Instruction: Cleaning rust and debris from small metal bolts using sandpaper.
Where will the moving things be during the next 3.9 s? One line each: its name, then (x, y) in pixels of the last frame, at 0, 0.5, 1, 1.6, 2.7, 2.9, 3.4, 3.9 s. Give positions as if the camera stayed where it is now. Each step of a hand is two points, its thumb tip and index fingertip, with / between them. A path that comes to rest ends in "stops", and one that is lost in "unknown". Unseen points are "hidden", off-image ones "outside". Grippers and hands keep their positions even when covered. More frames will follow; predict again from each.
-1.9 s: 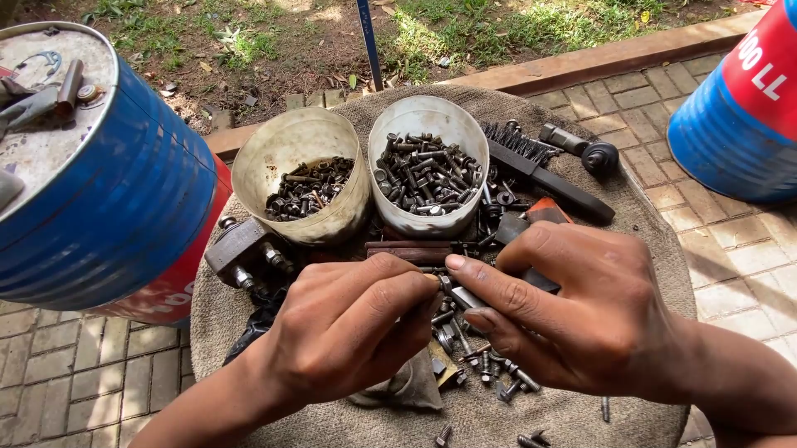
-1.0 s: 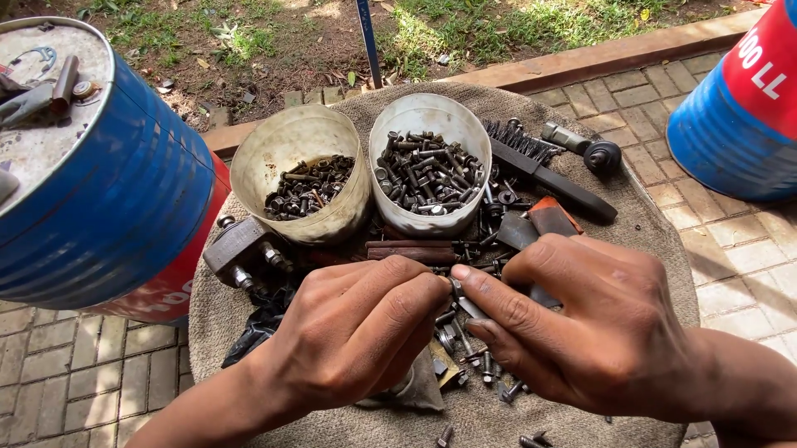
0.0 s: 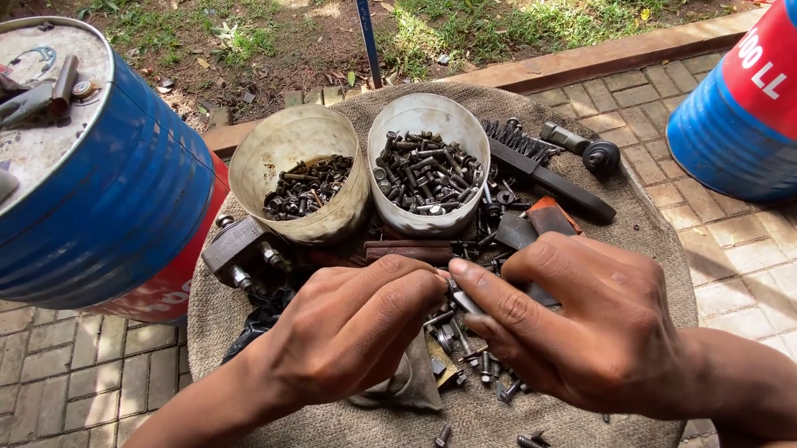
small flange-head bolt: (446, 280) (456, 299) (470, 297) (447, 303) (456, 311) (458, 313) (459, 320) (457, 320)
flat metal file blade: (467, 301) (510, 308) (500, 316) (487, 326) (487, 288) (487, 332) (480, 341) (483, 326)
left hand: (423, 302)/(438, 278) (438, 309)/(442, 289) (461, 326)/(457, 282) (452, 306)/(431, 296) (451, 348)/(455, 327) (449, 322)/(446, 312) stops
right hand: (475, 326)/(459, 265) (463, 324)/(462, 291) (482, 316)/(471, 283) (490, 356)/(464, 277) (497, 314)/(481, 254) (498, 361)/(477, 288) (493, 366)/(470, 303) (494, 353)/(476, 285)

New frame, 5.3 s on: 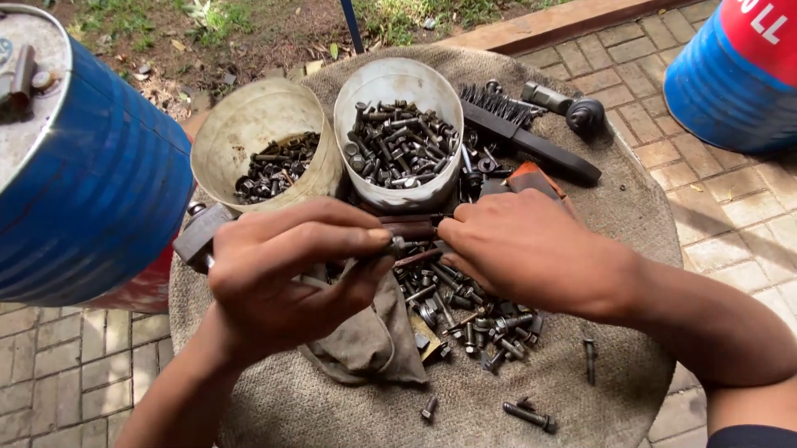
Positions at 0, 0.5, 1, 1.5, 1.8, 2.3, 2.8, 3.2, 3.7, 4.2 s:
small flange-head bolt: (395, 245) (401, 230) (400, 254) (411, 274) (424, 277) (433, 282) (440, 290) (443, 298) (439, 297) (432, 288)
small gray sandpaper piece: hidden hidden hidden (427, 268) (438, 280) (447, 281) (451, 292) (453, 301) (449, 296) (444, 284)
left hand: (390, 254)/(381, 242) (383, 232)/(390, 233) (397, 256)/(388, 251) (406, 278)/(401, 273) (410, 290)/(413, 272) (412, 293)/(422, 281) (423, 304)/(430, 288) (424, 313)/(434, 297) (428, 302)/(428, 294) (419, 293)/(421, 284)
right hand: (443, 256)/(470, 250) (416, 341)/(436, 324) (416, 264)/(409, 251) (433, 286)/(439, 266) (440, 286)/(454, 276) (444, 290)/(468, 279) (445, 302)/(472, 284) (442, 313)/(478, 291) (459, 297)/(451, 293) (440, 306)/(461, 275)

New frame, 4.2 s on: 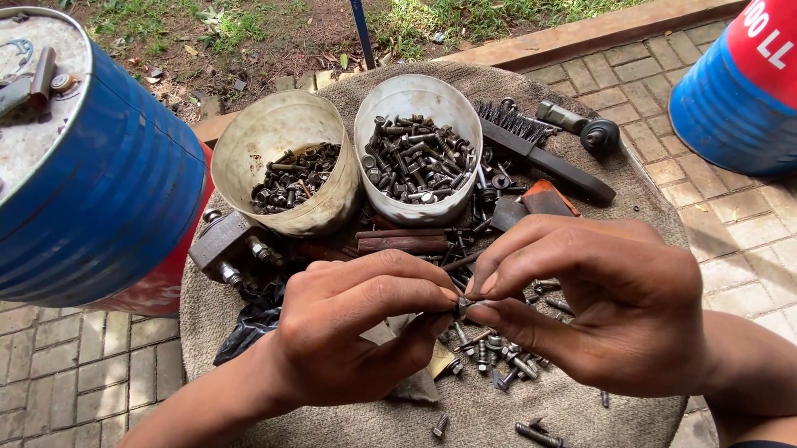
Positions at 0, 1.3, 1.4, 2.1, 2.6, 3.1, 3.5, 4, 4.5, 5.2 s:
right hand: (468, 324)/(492, 293) (483, 329)/(498, 310) (483, 336)/(497, 318) (477, 339)/(493, 317) (479, 314)/(496, 300) (477, 326)/(510, 320) (477, 326)/(514, 320) (476, 306)/(496, 273) (471, 312)/(501, 294) (475, 311)/(510, 292)

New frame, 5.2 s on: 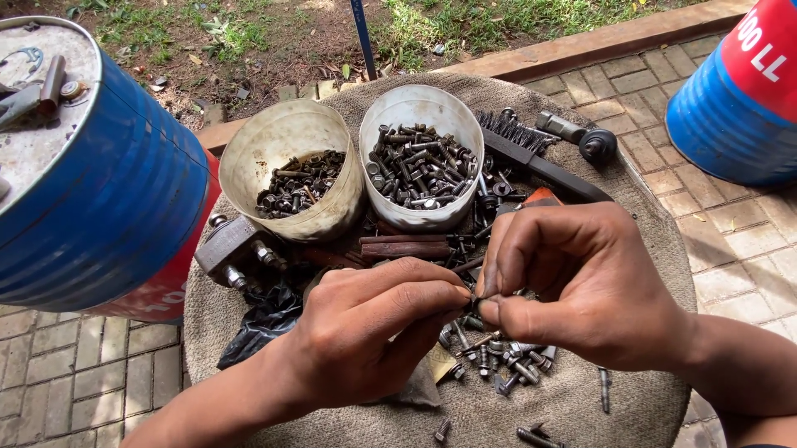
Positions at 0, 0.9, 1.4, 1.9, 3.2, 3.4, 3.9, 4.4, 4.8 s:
small flange-head bolt: (473, 302) (469, 305) (466, 308) (468, 317) (472, 329) (471, 326) (458, 311) (456, 294) (462, 297)
small gray sandpaper piece: (482, 300) (490, 285) (479, 317) (477, 321) (482, 337) (479, 339) (479, 290) (471, 291) (471, 301)
left hand: (451, 309)/(464, 295) (457, 311)/(461, 298) (458, 315)/(456, 301) (460, 323)/(462, 308) (461, 331)/(467, 319) (455, 326)/(469, 315) (449, 321)/(451, 301) (449, 304)/(444, 286) (456, 305)/(451, 288)
right hand: (477, 312)/(511, 294) (488, 303)/(502, 283) (508, 359)/(486, 341) (503, 365)/(484, 344) (505, 368)/(493, 359) (510, 381)/(495, 372) (503, 313)/(489, 299) (484, 301)/(478, 280) (476, 306)/(483, 302)

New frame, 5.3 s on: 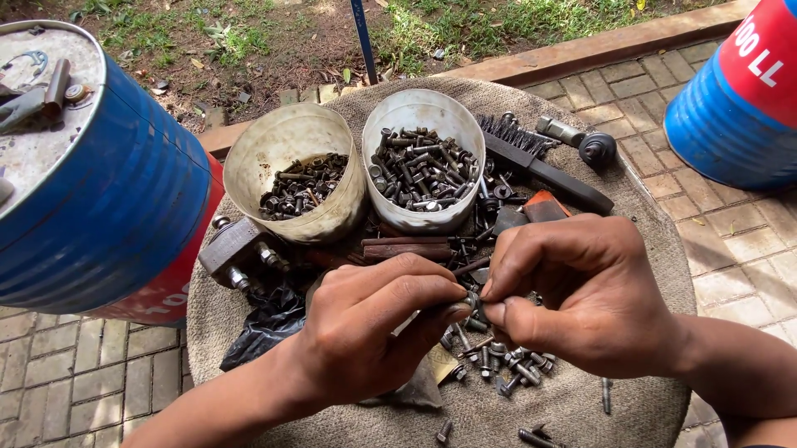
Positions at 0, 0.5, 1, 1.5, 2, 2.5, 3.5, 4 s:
small flange-head bolt: (471, 300) (472, 304) (466, 310) (471, 307) (477, 320) (476, 318) (467, 308) (471, 312)
small gray sandpaper piece: (481, 304) (481, 310) (494, 304) (481, 308) (485, 326) (485, 320) stops
left hand: (465, 310)/(459, 293) (465, 312)/(459, 295) (460, 316)/(455, 303) (463, 315)/(458, 298) (462, 334)/(467, 311) (463, 332)/(465, 310) (457, 316)/(454, 296) (464, 318)/(455, 305)
right hand: (486, 305)/(498, 305) (488, 309)/(495, 309) (497, 308)/(502, 298) (482, 311)/(510, 306) (481, 335)/(502, 327) (484, 327)/(510, 322) (476, 321)/(495, 312) (476, 317)/(491, 320)

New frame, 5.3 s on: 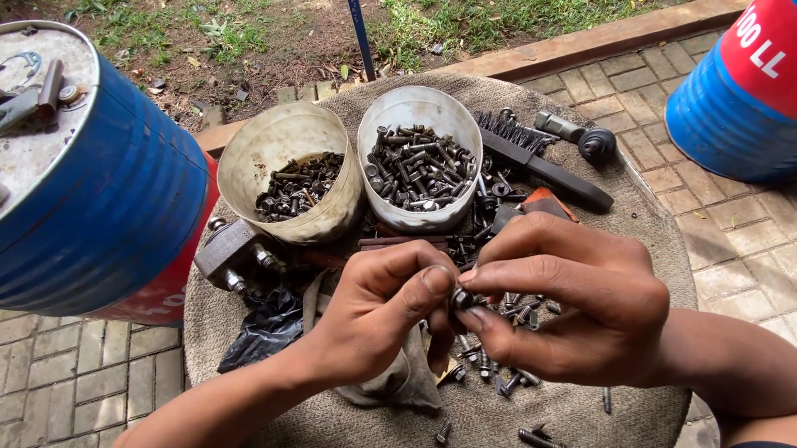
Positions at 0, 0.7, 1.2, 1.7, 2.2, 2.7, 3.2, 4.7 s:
small flange-head bolt: (460, 297) (461, 296) (458, 293) (458, 298) (463, 302) (465, 305) (468, 304) (443, 273)
small gray sandpaper piece: (471, 295) (485, 289) (474, 293) (474, 289) (478, 302) (480, 309) (481, 297) (455, 267)
left hand: (443, 278)/(450, 303) (454, 312)/(473, 283) (457, 296)/(469, 273) (460, 302)/(448, 298) (458, 308)/(460, 293) (451, 308)/(466, 297) (452, 312)/(464, 307) (434, 286)/(422, 291)
right hand: (461, 304)/(467, 275) (491, 306)/(491, 263) (481, 308)/(493, 298) (477, 293)/(505, 268) (478, 305)/(507, 284) (483, 309)/(515, 285) (485, 298)/(518, 273) (460, 273)/(450, 251)

